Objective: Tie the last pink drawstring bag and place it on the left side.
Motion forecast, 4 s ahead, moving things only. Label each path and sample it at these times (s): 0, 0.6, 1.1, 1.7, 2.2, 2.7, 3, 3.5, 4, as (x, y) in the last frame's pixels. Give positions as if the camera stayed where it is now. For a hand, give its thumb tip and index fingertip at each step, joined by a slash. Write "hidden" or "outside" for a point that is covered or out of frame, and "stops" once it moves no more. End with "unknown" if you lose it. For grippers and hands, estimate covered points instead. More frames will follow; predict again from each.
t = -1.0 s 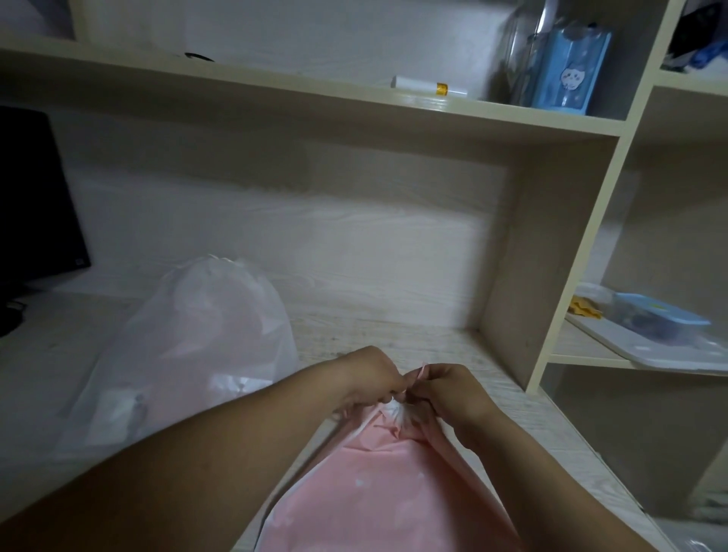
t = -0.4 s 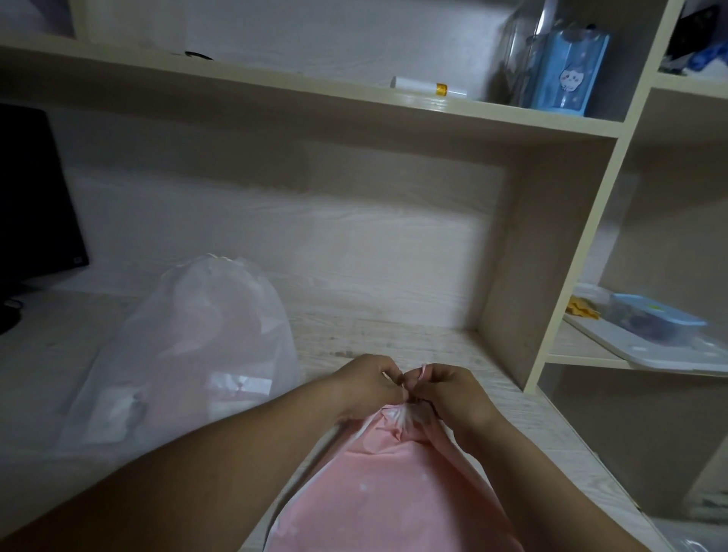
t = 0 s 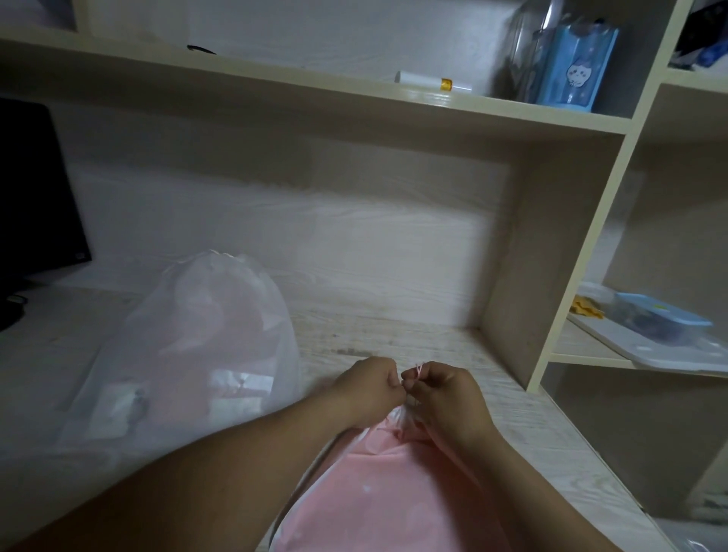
pink drawstring bag: (389, 494) (387, 495) (389, 491) (380, 489) (384, 489) (396, 501) (399, 491) (388, 475) (345, 459)
left hand: (398, 390)/(389, 392) (408, 393)/(396, 394) (391, 376)/(377, 384) (364, 373)/(359, 377) (373, 378)/(354, 374) (412, 418)/(397, 416) (401, 394)/(392, 408) (383, 359)/(388, 382) (322, 340)/(319, 370)
right hand: (410, 385)/(405, 391) (411, 387)/(409, 392) (415, 370)/(411, 391) (427, 376)/(419, 391) (445, 387)/(441, 406) (416, 402)/(433, 417) (434, 388)/(432, 410) (431, 384)/(419, 403) (405, 370)/(403, 393)

